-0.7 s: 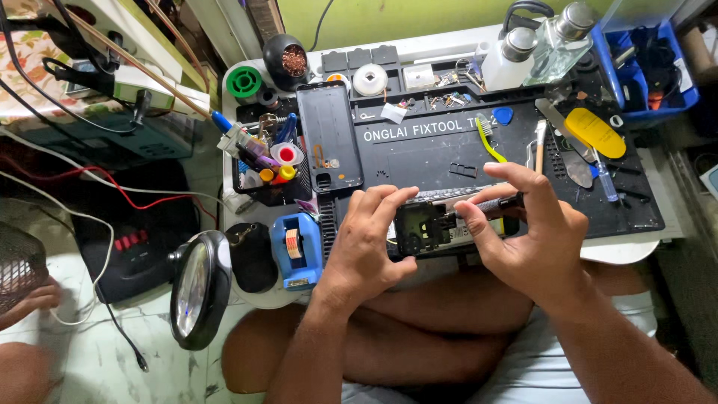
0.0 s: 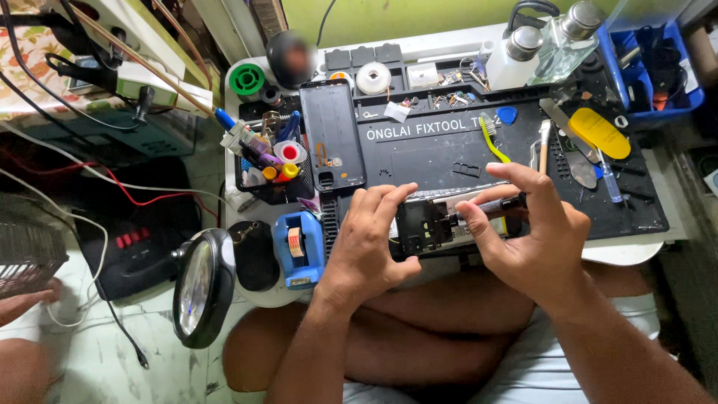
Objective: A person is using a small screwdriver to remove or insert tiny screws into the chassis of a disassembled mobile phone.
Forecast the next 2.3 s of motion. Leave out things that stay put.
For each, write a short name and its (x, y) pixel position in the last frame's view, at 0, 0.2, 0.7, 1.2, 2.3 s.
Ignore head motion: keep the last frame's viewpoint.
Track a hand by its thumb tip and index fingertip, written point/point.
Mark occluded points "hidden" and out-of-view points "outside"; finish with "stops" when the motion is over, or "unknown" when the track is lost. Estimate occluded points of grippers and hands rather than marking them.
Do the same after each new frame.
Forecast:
small precision screwdriver: (486, 211) (486, 211) (485, 213) (484, 215) (557, 150)
left hand: (414, 260)/(413, 186) (415, 261)/(412, 185) (415, 262)/(417, 186) (414, 258)/(417, 185) (402, 255)/(395, 182)
right hand: (465, 201)/(494, 171) (465, 203)/(493, 171) (460, 207)/(491, 175) (461, 209)/(487, 175) (529, 145)/(570, 105)

